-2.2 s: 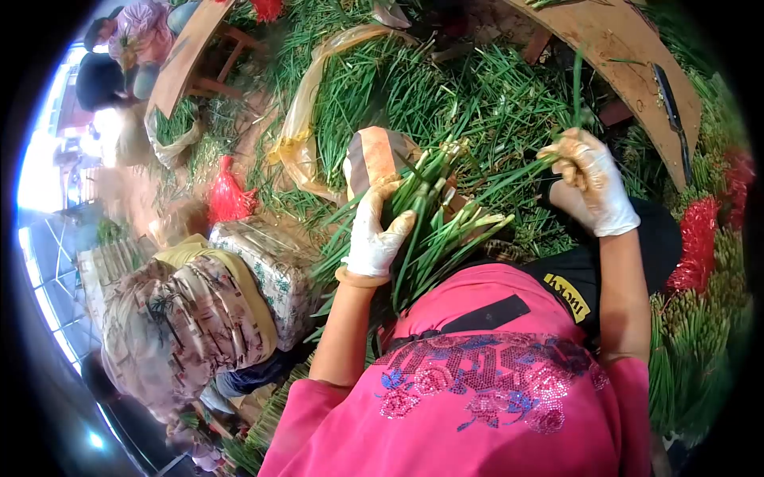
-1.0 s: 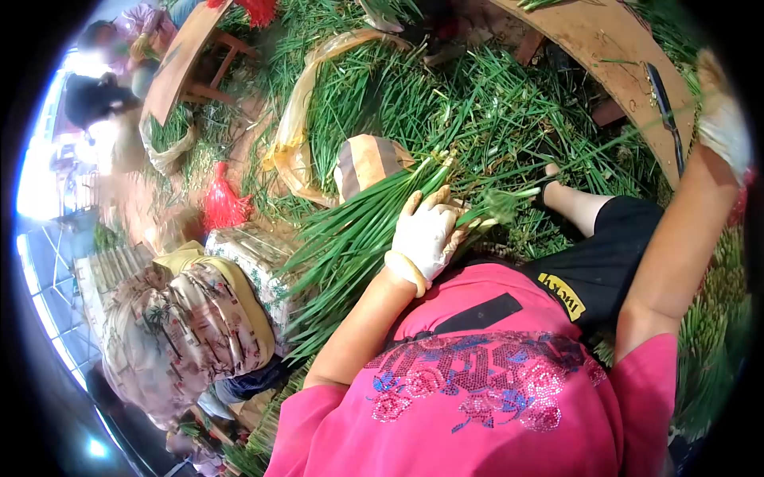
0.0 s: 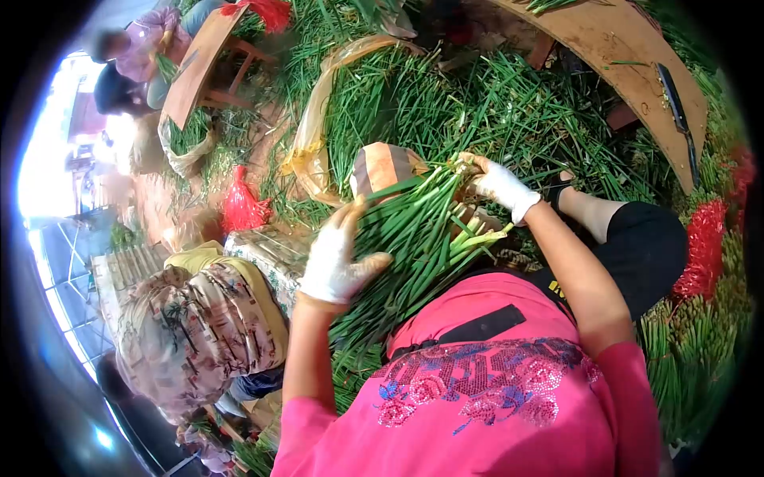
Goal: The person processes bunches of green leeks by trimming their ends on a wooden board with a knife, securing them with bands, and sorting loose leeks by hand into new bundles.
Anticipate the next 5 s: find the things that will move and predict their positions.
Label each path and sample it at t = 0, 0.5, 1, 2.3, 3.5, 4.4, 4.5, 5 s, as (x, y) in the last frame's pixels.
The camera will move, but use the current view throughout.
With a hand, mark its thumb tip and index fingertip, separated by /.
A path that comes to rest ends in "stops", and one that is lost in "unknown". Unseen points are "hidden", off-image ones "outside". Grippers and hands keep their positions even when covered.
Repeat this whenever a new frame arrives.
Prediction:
bunch of green leeks: (406, 233) (401, 228) (408, 228) (415, 251) (416, 239) (419, 240) (418, 240) (415, 245)
left hand: (388, 262)/(364, 207) (451, 276)/(430, 193) (428, 249)/(392, 178) (399, 230)/(384, 209) (440, 264)/(406, 195) (432, 262)/(388, 197) (412, 255)/(381, 204) (417, 265)/(382, 211)
right hand: (470, 185)/(465, 159) (460, 157)/(461, 146) (516, 92)/(508, 96) (451, 226)/(449, 209) (578, 87)/(573, 76) (595, 64)/(585, 57) (555, 81)/(547, 69) (437, 186)/(434, 176)

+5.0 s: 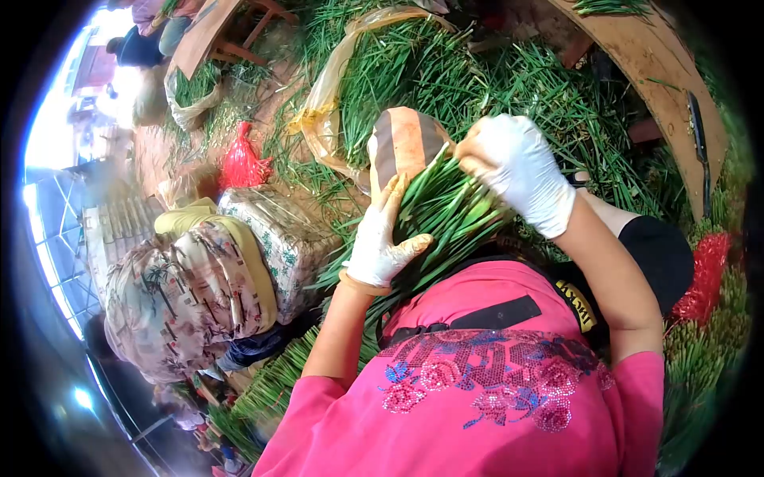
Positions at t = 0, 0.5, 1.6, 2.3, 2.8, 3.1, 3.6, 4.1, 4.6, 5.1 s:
bunch of green leeks: (436, 217) (432, 220) (440, 213) (439, 208) (438, 208) (436, 211) (436, 212) (433, 215) (409, 235) (420, 215)
left hand: (434, 240)/(403, 177) (456, 246)/(412, 177) (431, 219)/(412, 166) (421, 211)/(427, 185) (422, 223)/(429, 186) (422, 229)/(428, 189) (441, 210)/(431, 157) (415, 170)/(436, 161) (341, 185)/(377, 172) (395, 169)/(424, 158)
right hand: (471, 157)/(469, 146) (466, 153)/(463, 149) (479, 190)/(469, 175) (499, 179)/(482, 161) (500, 169)/(482, 159) (478, 172)/(468, 164) (474, 168)/(464, 150) (472, 178)/(466, 165) (496, 167)/(488, 146) (469, 163)/(466, 152)

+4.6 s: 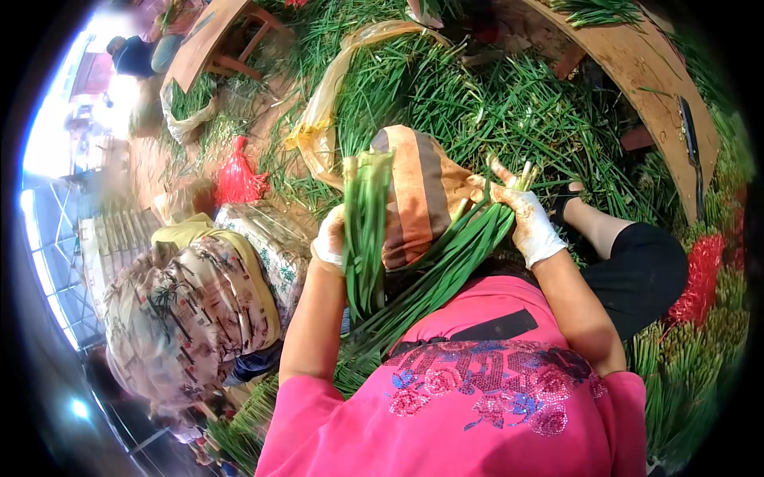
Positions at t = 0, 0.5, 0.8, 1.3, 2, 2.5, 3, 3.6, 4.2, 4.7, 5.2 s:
bunch of green leeks: (412, 256) (423, 237) (439, 237) (458, 251) (453, 250) (460, 257) (437, 238) (438, 243) (417, 245) (430, 217) (450, 219)
single leek leaf: hidden hidden hidden hidden hidden (519, 207) (636, 124) stops
left hand: (347, 211)/(381, 196) (399, 195)/(425, 181) (424, 214)/(453, 187) (447, 242)/(474, 225) (438, 233)/(465, 213) (449, 251)/(468, 217) (411, 215)/(438, 188) (415, 216)/(449, 197) (384, 213)/(397, 194) (416, 182)/(430, 159) (434, 187)/(436, 161)
right hand: (494, 188)/(486, 167) (469, 186)/(465, 175) (474, 193)/(468, 181) (585, 149)/(554, 140) (611, 120)/(611, 111) (552, 178)/(556, 172) (549, 191)/(537, 184) (488, 208)/(499, 215) (605, 141)/(590, 137) (462, 175)/(460, 132) (467, 173)/(465, 134)

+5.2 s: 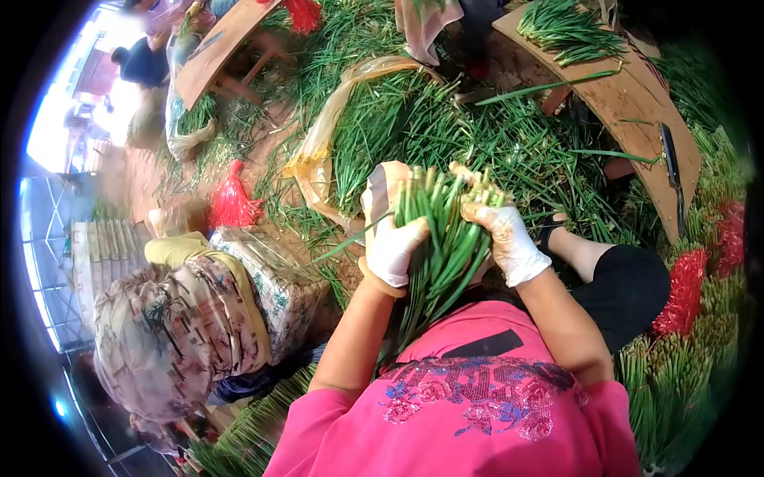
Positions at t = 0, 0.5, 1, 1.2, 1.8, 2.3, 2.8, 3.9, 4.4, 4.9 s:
bunch of green leeks: (444, 248) (433, 265) (416, 256) (421, 255) (372, 263) (401, 252) (400, 248) (459, 231) (479, 244) (451, 238)
sorted bundle of green leeks: hidden hidden (454, 268) (456, 269) (683, 163) (666, 148) hidden (660, 127) stops
left hand: (431, 219)/(432, 196) (421, 223)/(429, 205) (440, 237)/(434, 206) (443, 234)/(435, 201) (369, 235)/(377, 218) (402, 234)/(407, 218) (403, 232)/(409, 214) (428, 207)/(455, 185) (492, 266)/(499, 220) (465, 261)/(475, 214)
right hand: (461, 207)/(459, 171) (467, 208)/(458, 189) (468, 209)/(461, 195) (472, 204)/(463, 186) unknown

